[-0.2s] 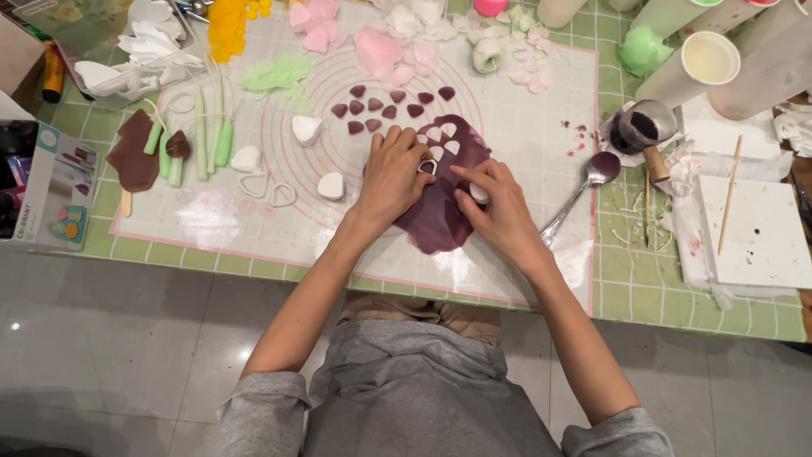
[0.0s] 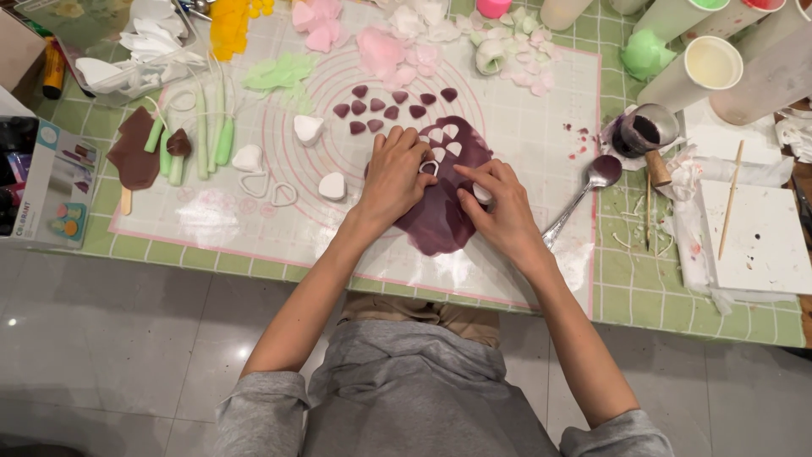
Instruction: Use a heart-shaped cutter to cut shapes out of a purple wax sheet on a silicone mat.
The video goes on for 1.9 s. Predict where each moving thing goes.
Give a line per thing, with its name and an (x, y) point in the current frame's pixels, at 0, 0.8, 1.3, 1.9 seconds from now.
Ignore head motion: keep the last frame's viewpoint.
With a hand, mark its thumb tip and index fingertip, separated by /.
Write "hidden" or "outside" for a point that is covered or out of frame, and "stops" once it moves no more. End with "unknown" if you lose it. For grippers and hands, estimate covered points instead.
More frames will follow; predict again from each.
small white heart-shaped cutter: (429, 168) (446, 190) (436, 201) (403, 203)
small white plastic press piece: (482, 193) (489, 194) (476, 200) (458, 208)
left hand: (435, 182)/(429, 161) (435, 190)/(437, 177) (433, 200)/(433, 193) (408, 201)/(407, 194)
right hand: (461, 195)/(456, 167) (453, 203)/(453, 172) (445, 212)/(440, 187) (429, 204)/(425, 203)

